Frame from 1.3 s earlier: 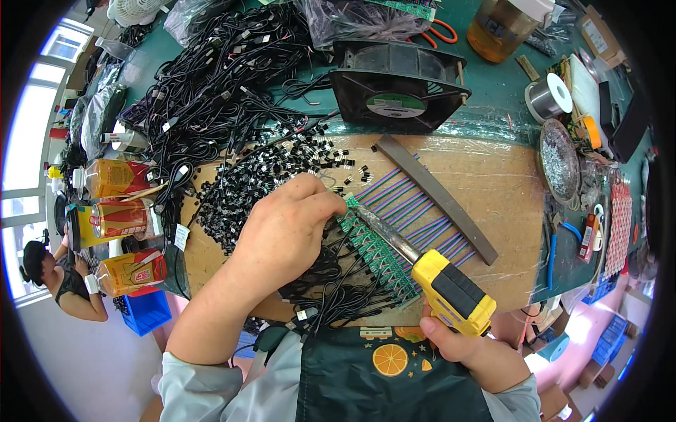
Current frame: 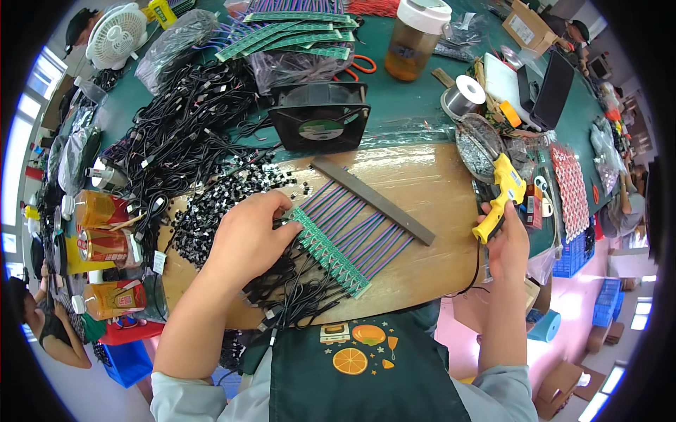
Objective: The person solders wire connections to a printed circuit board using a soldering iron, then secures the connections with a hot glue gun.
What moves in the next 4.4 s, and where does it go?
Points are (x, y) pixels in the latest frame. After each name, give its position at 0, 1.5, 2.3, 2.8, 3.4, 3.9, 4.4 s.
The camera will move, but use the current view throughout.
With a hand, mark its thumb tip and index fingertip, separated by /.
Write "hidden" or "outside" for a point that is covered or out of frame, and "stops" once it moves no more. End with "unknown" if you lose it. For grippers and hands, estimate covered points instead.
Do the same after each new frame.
long dark metal bar: (373, 199) (401, 219) (426, 200) (433, 198) (415, 215) (400, 221) (389, 225)
green circuit board with black cables: (328, 253) (131, 153) (144, 372) (202, 356) (213, 347) (213, 347) hidden
green circuit board with ribbon wires: hidden hidden hidden hidden hidden (289, 11) (307, 14)
left hand: (294, 225)/(281, 207) (37, 214)/(39, 196) (147, 374)/(150, 370) (211, 371)/(215, 368) (91, 364)/(91, 362) (216, 55)/(206, 48) (284, 31)/(291, 21)
right hand: (511, 201)/(496, 199) (424, 249)/(434, 234) (446, 228)/(454, 215) (452, 228)/(460, 213) (436, 246)/(446, 232) (420, 253)/(433, 238) (410, 255)/(422, 241)

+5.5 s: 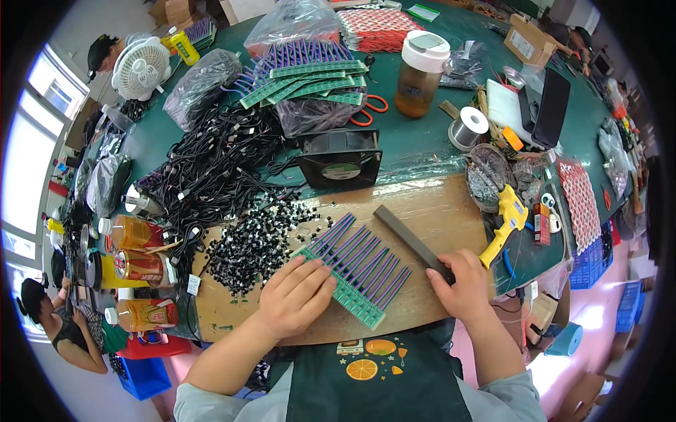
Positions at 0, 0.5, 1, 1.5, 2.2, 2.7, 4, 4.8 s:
yellow soldering gun: (510, 212) (510, 212) (510, 212) (510, 212) (510, 212) (510, 210) (557, 227) (387, 278)
long dark metal bar: (414, 243) (403, 239) (382, 239) (377, 234) stops
green circuit board with ribbon wires: (343, 289) (351, 280) (346, 278) (348, 275) stops
left hand: (327, 289)/(332, 283) (333, 280)/(342, 266) (330, 287)/(341, 272) (335, 285)/(346, 268) (346, 320)/(357, 280) (344, 320)/(348, 274) (314, 294)/(312, 286) (368, 340)/(377, 321)
right hand: (431, 274)/(441, 260) (425, 281)/(435, 265) (407, 278)/(416, 264) (402, 271)/(411, 258) (439, 285)/(453, 264) (484, 259)/(495, 248) (527, 256)/(539, 237) (379, 329)/(377, 308)

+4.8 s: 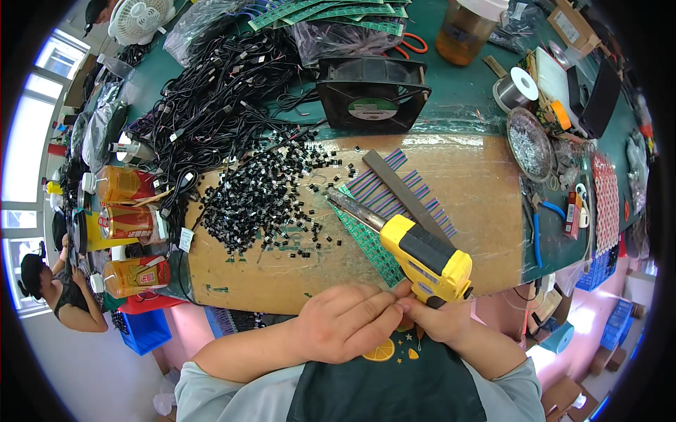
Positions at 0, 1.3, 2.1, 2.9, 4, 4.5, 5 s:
yellow soldering gun: (415, 250) (471, 238) (440, 262) (422, 255) (421, 258) stops
long dark metal bar: (407, 197) (404, 197) (419, 206) stops
left hand: (384, 322)/(399, 302) (351, 256)/(356, 248) (318, 210)/(317, 205) unknown
right hand: (396, 307)/(396, 282) (440, 296)/(449, 239) (413, 316)/(413, 301) (407, 305)/(413, 286) (407, 304)/(409, 279) (408, 305)/(411, 282) (409, 306)/(414, 288)

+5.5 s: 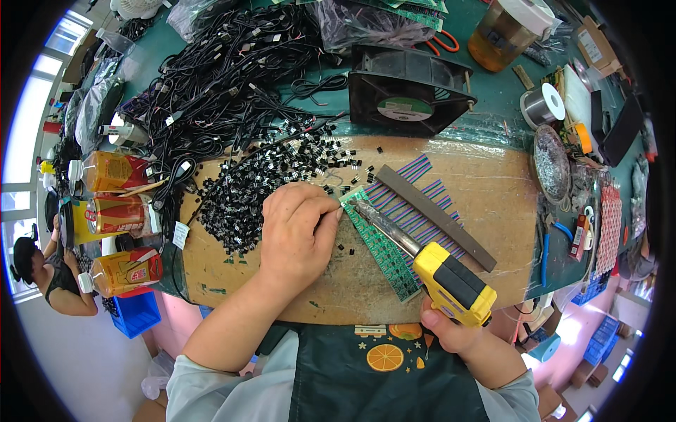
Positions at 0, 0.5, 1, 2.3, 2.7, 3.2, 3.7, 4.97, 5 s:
yellow soldering gun: (446, 276) (440, 274) (521, 275) (474, 295) (441, 280) (452, 274) (454, 278) (440, 285) (440, 285)
left hand: (334, 212)/(333, 208) (334, 213)/(333, 209) (332, 213)/(331, 208) (347, 275)/(357, 266) (385, 319)/(401, 304) (396, 322)/(405, 312) (357, 257)/(358, 252) (337, 221)/(338, 216) (337, 221)/(337, 216)
right hand: (420, 318)/(420, 293) (415, 315)/(420, 292) (484, 307)/(493, 262) (430, 321)/(436, 315) (399, 320)/(407, 285) (410, 314)/(414, 305) (416, 326)/(419, 304) stops

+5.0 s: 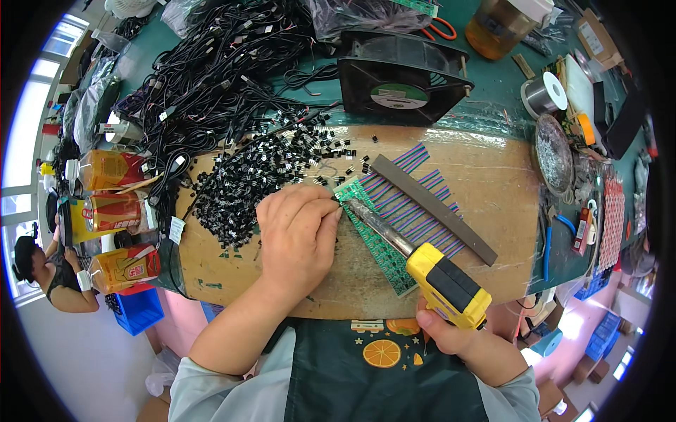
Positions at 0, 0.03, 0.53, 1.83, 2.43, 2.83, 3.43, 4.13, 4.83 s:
yellow soldering gun: (439, 279) (439, 279) (443, 279) (477, 278) (596, 279) (570, 267) (424, 299) (436, 280) (436, 270)
left hand: (332, 213)/(332, 208) (332, 213)/(332, 208) (332, 213)/(332, 208) (331, 213)/(330, 208) (322, 247)/(330, 238) (329, 252)/(335, 245) (392, 316)/(392, 309) (389, 317)/(399, 306) (386, 317)/(397, 307)
right hand: (411, 320)/(419, 296) (411, 320)/(419, 297) (412, 319)/(419, 293) (435, 317)/(444, 274) (565, 275)/(575, 248) (535, 284)/(544, 246) (391, 337)/(394, 286) (401, 320)/(406, 288) (405, 317)/(405, 300)

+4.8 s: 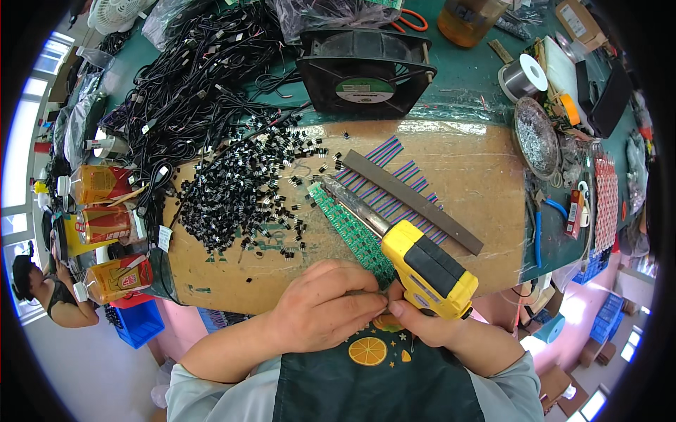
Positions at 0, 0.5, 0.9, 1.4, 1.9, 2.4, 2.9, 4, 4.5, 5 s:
yellow soldering gun: (419, 262) (437, 283) (431, 284) (431, 280) (436, 279) (439, 281) (455, 279) (448, 283) (429, 278) (430, 275)
left hand: (370, 312)/(380, 301) (314, 218)/(313, 213) (315, 219)/(313, 213) (315, 219)/(314, 213) (316, 219)/(315, 213) (316, 218)/(315, 213) (317, 218)/(314, 213) (306, 235)/(306, 229) (374, 333)/(389, 323) (370, 310)/(377, 303)
right hand: (390, 311)/(389, 294) (404, 329)/(407, 306) (401, 326)/(405, 293) (403, 321)/(407, 300) (405, 321)/(409, 303) (407, 321)/(410, 302) (417, 319)/(417, 309) (415, 322)/(417, 320) (394, 322)/(396, 304) (395, 317)/(397, 304)

